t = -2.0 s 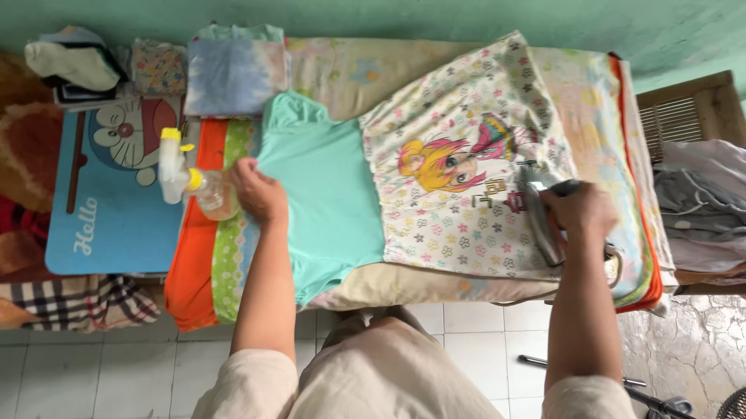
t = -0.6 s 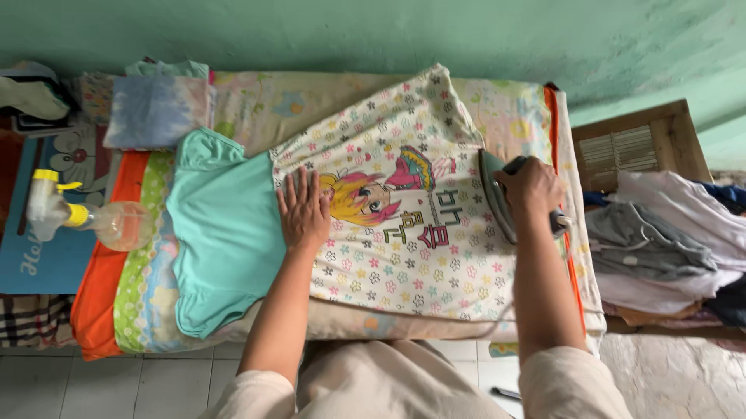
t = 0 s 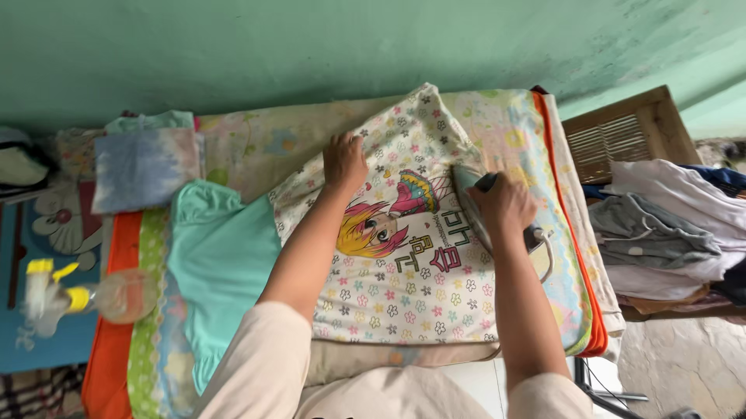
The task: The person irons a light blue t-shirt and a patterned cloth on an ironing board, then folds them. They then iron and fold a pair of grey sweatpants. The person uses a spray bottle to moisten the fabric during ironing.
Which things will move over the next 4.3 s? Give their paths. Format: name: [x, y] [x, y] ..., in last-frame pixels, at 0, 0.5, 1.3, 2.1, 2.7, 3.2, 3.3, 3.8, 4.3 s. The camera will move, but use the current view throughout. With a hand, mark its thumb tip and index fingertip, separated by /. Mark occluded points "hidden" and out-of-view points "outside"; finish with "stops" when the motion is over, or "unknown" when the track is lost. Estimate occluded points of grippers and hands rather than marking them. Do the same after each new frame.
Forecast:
turquoise and floral child's dress: [344, 250] [346, 249] [325, 253] [328, 254] [327, 256] [324, 256] [332, 257] [336, 267] [342, 254]
dark grey electric iron: [492, 209] [435, 193] [431, 136] [323, 172] [339, 171] [502, 221] [501, 233] [438, 254] [538, 254]
left hand: [362, 153]/[359, 140] [355, 121]/[354, 117] [289, 175]/[282, 169] [253, 201]/[247, 201] [251, 202]/[245, 202] [375, 323]/[375, 305] [387, 354]/[383, 330] [401, 349]/[391, 338] [400, 272]/[386, 234]
right hand: [470, 188]/[491, 188] [406, 188]/[437, 178] [407, 119]/[426, 112] [297, 184]/[304, 159] [311, 181]/[327, 160] [473, 210]/[494, 197] [469, 238]/[491, 220] [405, 268]/[428, 247] [508, 231]/[537, 228]

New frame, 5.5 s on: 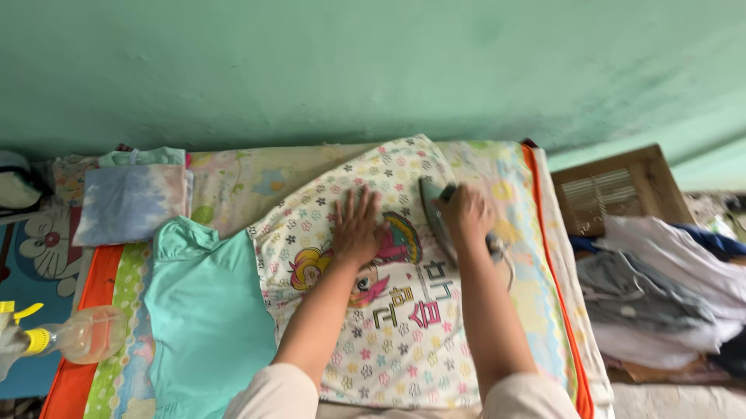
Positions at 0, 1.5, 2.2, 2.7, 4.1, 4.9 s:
turquoise and floral child's dress: [321, 291] [325, 298] [313, 257] [324, 266] [317, 264] [317, 259]
dark grey electric iron: [455, 219] [553, 280] [553, 280] [553, 280] [476, 270] [362, 322]
left hand: [387, 220]/[374, 192] outside/[247, 408] [162, 333]/[152, 331] [170, 359]/[144, 336] [356, 342]/[346, 307] [260, 337]/[266, 306]
right hand: [435, 204]/[458, 200] [481, 403]/[471, 379] [460, 228]/[465, 216] [433, 277]/[441, 249] [442, 266]/[470, 249] [327, 336]/[343, 314]

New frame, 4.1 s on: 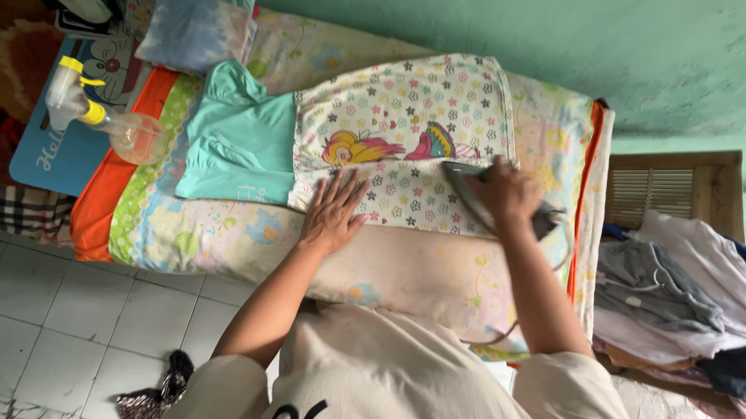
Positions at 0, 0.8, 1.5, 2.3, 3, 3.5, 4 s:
dark grey electric iron: [495, 198] [375, 202] [473, 209] [295, 187] [228, 162] [473, 211] [480, 225]
left hand: [364, 219]/[365, 185] [281, 187]/[295, 162] [282, 187]/[302, 159] [198, 186]/[188, 184] [192, 191]/[178, 186] [216, 187]/[185, 168] [378, 198]/[374, 162]
right hand: [465, 183]/[497, 176] [340, 202]/[361, 188] [437, 196]/[467, 190] [263, 188]/[287, 168] [197, 162]/[210, 147] [444, 191]/[474, 189] [456, 203]/[483, 202]

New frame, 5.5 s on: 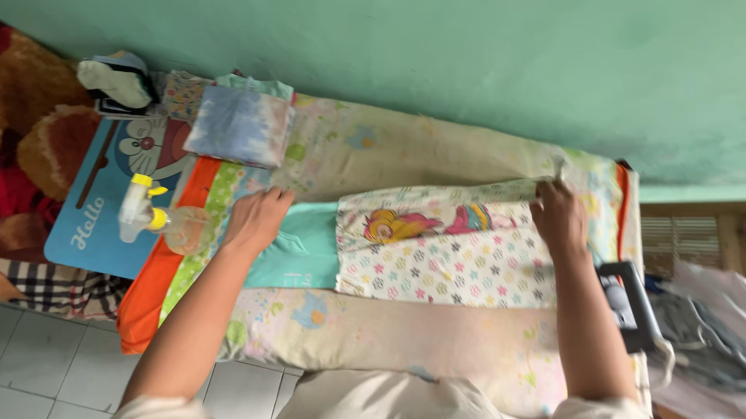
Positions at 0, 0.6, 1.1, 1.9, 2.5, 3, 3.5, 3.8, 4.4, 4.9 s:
turquoise and floral child's dress: [396, 244] [406, 249] [388, 248] [409, 249] [402, 251] [385, 252] [393, 259] stops
dark grey electric iron: [624, 308] [624, 308] [611, 297] [363, 234] [318, 230] [496, 245] [455, 235] [538, 259] [481, 244] [469, 240]
left hand: [270, 214]/[286, 201] [316, 280]/[304, 229] [423, 285]/[423, 243] [240, 216]/[229, 204] [231, 222]/[227, 211] [293, 209]/[291, 203] [343, 208]/[336, 208] [403, 253]/[404, 251] [398, 248]/[406, 239] [388, 206]/[382, 206]
right hand: [535, 204]/[540, 194] [565, 274]/[559, 261] [616, 253]/[635, 253] [328, 238]/[352, 219] [287, 237]/[306, 220] [460, 243]/[490, 232] [425, 236]/[449, 216] [500, 256]/[531, 247] [451, 250]/[473, 240] [438, 233]/[456, 224]

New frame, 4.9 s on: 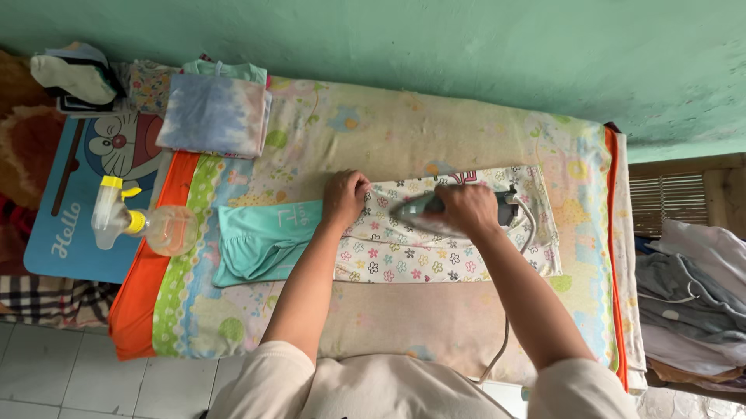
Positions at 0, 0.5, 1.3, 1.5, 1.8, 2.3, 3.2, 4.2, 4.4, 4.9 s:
turquoise and floral child's dress: [385, 236] [382, 230] [377, 217] [377, 215] [379, 218] [385, 217] [376, 218] [382, 223] stops
dark grey electric iron: [455, 211] [494, 244] [539, 173] [534, 199] [592, 245] [617, 269] [617, 269] [551, 197] [535, 197] [498, 187]
left hand: [370, 183]/[365, 183] [365, 180]/[364, 179] [449, 159]/[443, 159] [449, 157]/[444, 158] [470, 180]/[477, 168] [475, 210]/[487, 184] [471, 245]/[478, 184] [416, 172]/[415, 166] [414, 164]/[411, 164] [409, 232]/[410, 196]
right hand: [423, 206]/[440, 196] [463, 225]/[490, 227] [504, 163]/[530, 155] [497, 192]/[520, 187] [570, 211]/[601, 220] [555, 212]/[569, 213] [491, 210]/[512, 174] [515, 208]/[539, 197] [497, 202]/[516, 188] [464, 196]/[486, 180]

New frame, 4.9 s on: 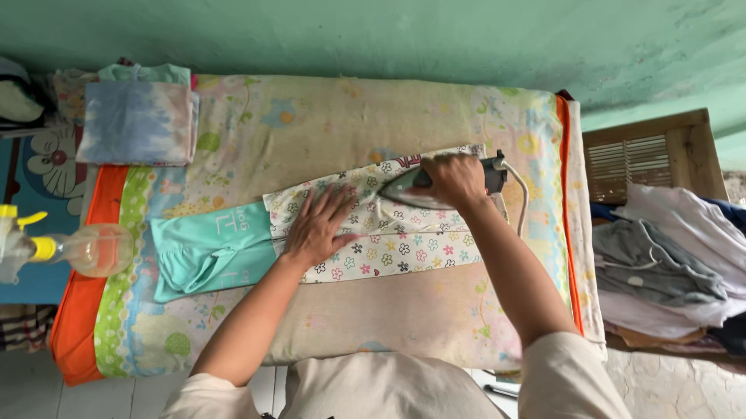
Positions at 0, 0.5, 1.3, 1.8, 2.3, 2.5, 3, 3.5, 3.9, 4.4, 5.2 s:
dark grey electric iron: [441, 184] [506, 204] [436, 212] [415, 208] [351, 184] [365, 192] [535, 228] [422, 195] [502, 196] [546, 207] [546, 207]
left hand: [357, 235]/[355, 198] [364, 224]/[383, 201] [281, 204]/[279, 187] [276, 191]/[268, 197] [271, 189]/[262, 196] [272, 189]/[264, 195] [323, 211]/[321, 197] [371, 230]/[368, 217] [376, 226]/[356, 193] [271, 245]/[246, 231] [179, 234]/[189, 223]
right hand: [409, 194]/[431, 175] [471, 213]/[496, 195] [400, 226]/[423, 205] [388, 225]/[409, 203] [320, 194]/[343, 174] [339, 199]/[360, 178] [498, 229]/[520, 207] [387, 200]/[406, 178] [472, 152]/[509, 150] [490, 178]/[549, 144] [242, 221]/[245, 207]

